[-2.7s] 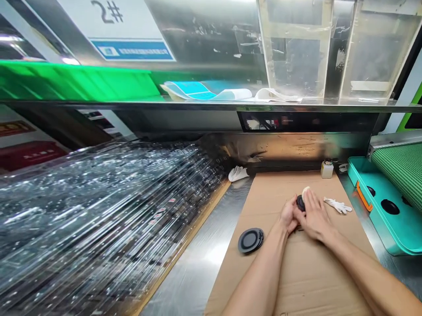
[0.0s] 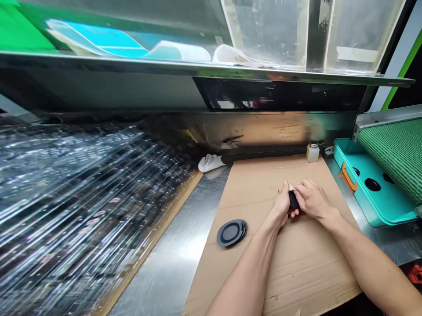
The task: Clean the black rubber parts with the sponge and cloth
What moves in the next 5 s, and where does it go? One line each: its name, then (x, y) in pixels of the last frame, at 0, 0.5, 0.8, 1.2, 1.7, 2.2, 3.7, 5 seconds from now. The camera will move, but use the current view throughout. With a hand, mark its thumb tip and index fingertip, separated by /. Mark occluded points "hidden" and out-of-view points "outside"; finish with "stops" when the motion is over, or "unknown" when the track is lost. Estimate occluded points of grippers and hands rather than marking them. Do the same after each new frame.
black round rubber part: (293, 200) (289, 194) (292, 195) (294, 196) (289, 190) (290, 187) (291, 190) (296, 196)
small white cloth: (293, 189) (310, 178) (305, 188) (309, 182) (317, 143) (319, 145) (309, 180) (302, 192)
left hand: (287, 181)/(299, 195) (285, 187)/(298, 190) (288, 187)/(300, 192) (288, 181)/(302, 192) (281, 177)/(295, 183) (280, 175)/(294, 181) (290, 177)/(298, 181) (294, 179)/(300, 198)
right hand: (297, 191)/(294, 192) (306, 179)/(304, 180) (300, 188)/(298, 190) (307, 182)/(304, 182) (318, 142)/(318, 144) (318, 143)/(319, 146) (309, 177)/(306, 171) (300, 186)/(297, 189)

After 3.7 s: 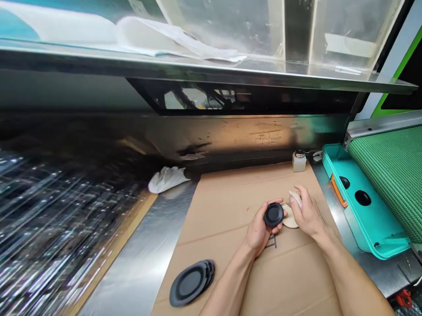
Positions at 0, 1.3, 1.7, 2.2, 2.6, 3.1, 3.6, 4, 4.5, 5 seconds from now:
black round rubber part: (274, 215) (280, 223) (280, 221) (279, 221) (267, 209) (267, 206) (271, 208) (270, 205) (268, 207) (241, 196)
beige half-round sponge: (289, 218) (289, 218) (289, 218) (289, 218) (289, 218) (288, 203) (276, 209) (289, 204) (290, 205) (309, 256)
small white cloth: (296, 198) (289, 210) (289, 210) (289, 211) (311, 195) (315, 199) (318, 203) (318, 203) (318, 203) (316, 211)
left hand: (271, 200)/(283, 200) (276, 202)/(284, 223) (277, 203)/(286, 224) (278, 204)/(286, 224) (260, 203)/(275, 202) (257, 200)/(274, 199) (267, 199)/(277, 196) (277, 206)/(265, 192) (280, 209)/(268, 195) (244, 187)/(236, 189)
right hand: (295, 198)/(292, 189) (284, 209)/(280, 211) (284, 210)/(282, 212) (285, 211)/(283, 212) (304, 195)/(304, 191) (286, 209)/(288, 198) (276, 214)/(274, 204) (287, 207)/(288, 200) (285, 208)/(287, 202) (299, 203)/(298, 198)

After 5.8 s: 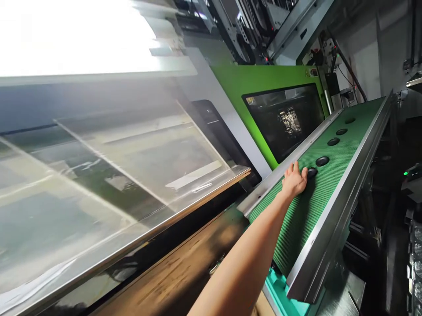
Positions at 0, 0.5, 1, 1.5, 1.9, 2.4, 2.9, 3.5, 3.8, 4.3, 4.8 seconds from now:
black round rubber part: (310, 173) (241, 234) (222, 312) outside outside outside stops
small white cloth: hidden hidden outside outside (182, 301) stops
left hand: (307, 171)/(301, 167) (247, 230)/(240, 235) unknown

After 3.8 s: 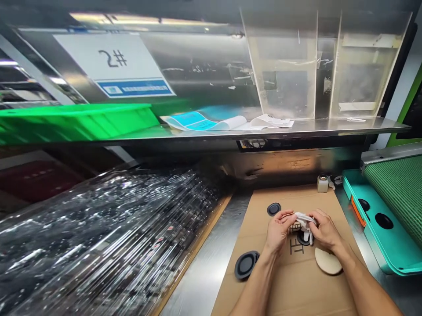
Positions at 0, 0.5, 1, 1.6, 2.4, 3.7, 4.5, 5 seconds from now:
larger crumpled white cloth: (305, 223) (308, 227) (309, 231) (303, 228) (304, 232) (303, 217) (307, 218) (318, 218)
left hand: (297, 216)/(293, 212) (302, 219)/(299, 216) (303, 218)/(303, 218) (298, 215)/(298, 214) (306, 220)/(308, 229) (302, 219)/(307, 220) (308, 225)/(312, 214) (305, 222)/(306, 219)
right hand: (312, 222)/(305, 220) (304, 223)/(303, 218) (305, 220)/(303, 219) (302, 221)/(299, 220) (307, 217)/(303, 216) (310, 212)/(308, 212) (309, 214)/(305, 214) (309, 202)/(309, 205)

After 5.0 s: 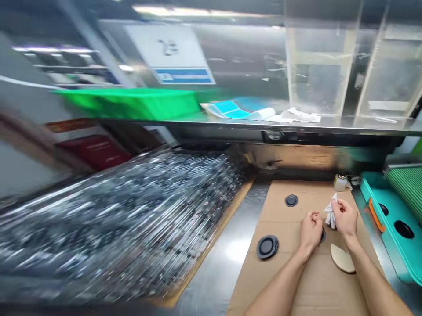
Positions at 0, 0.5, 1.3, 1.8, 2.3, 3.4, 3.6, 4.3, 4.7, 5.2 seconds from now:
black round rubber part: (321, 235) (321, 235) (321, 235) (321, 235) (321, 235) (321, 235) (321, 235) (319, 223) (308, 214) (307, 210)
small white cloth: (348, 184) (348, 184) (334, 200) (327, 210) (321, 211) (352, 206) (351, 209) (345, 201) (341, 173) (341, 173)
larger crumpled white cloth: (332, 212) (255, 178) stops
left hand: (320, 214)/(320, 212) (311, 208)/(312, 207) (321, 212)/(317, 201) (322, 211)/(327, 213) (323, 212)/(323, 208) (350, 256)/(347, 247) (353, 283)/(350, 257) (326, 222)/(321, 221) (312, 204)/(311, 207) (304, 201)/(313, 202)
right hand: (328, 195)/(327, 198) (338, 189)/(336, 191) (341, 196)/(345, 195) (332, 210)/(337, 203) (328, 209)/(328, 206) (352, 197)/(353, 198) (351, 198)/(353, 199) (343, 195)/(343, 197) (344, 171)/(342, 172) (343, 170)/(343, 170)

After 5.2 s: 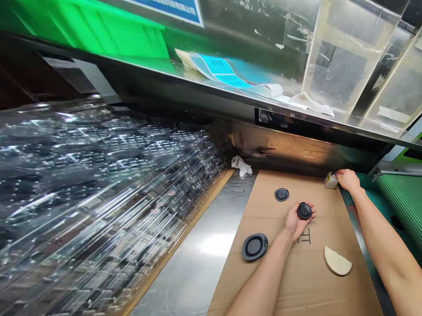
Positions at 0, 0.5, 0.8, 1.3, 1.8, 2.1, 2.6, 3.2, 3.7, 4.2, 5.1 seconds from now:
black round rubber part: (304, 211) (304, 209) (312, 215) (317, 220) (318, 221) (320, 222) (322, 224) (323, 226) (309, 215) (303, 209) (308, 212)
beige half-round sponge: (337, 262) (337, 262) (337, 262) (337, 262) (337, 262) (337, 262) (337, 262) (337, 262) (337, 262) (331, 252) (313, 208)
small white cloth: (336, 176) (325, 205) (324, 214) (319, 216) (319, 217) (321, 217) (323, 217) (322, 220) (333, 212) (342, 225) (342, 225)
left hand: (299, 200)/(308, 202) (293, 199)/(310, 205) (302, 200)/(315, 211) (312, 204)/(320, 222) (314, 206)/(320, 224) (316, 208)/(322, 226) (320, 208)/(323, 228) (318, 208)/(323, 226) (297, 203)/(315, 214) (294, 200)/(305, 198) (301, 205)/(310, 203)
right hand: (338, 173)/(337, 173) (326, 202)/(323, 203) (318, 210)/(314, 209) (316, 214)/(313, 214) (317, 216)/(314, 217) (318, 217)/(315, 218) (321, 216)/(317, 218) (322, 218)/(318, 221) (331, 211)/(329, 213) (330, 253)/(324, 241) (311, 217)/(310, 205)

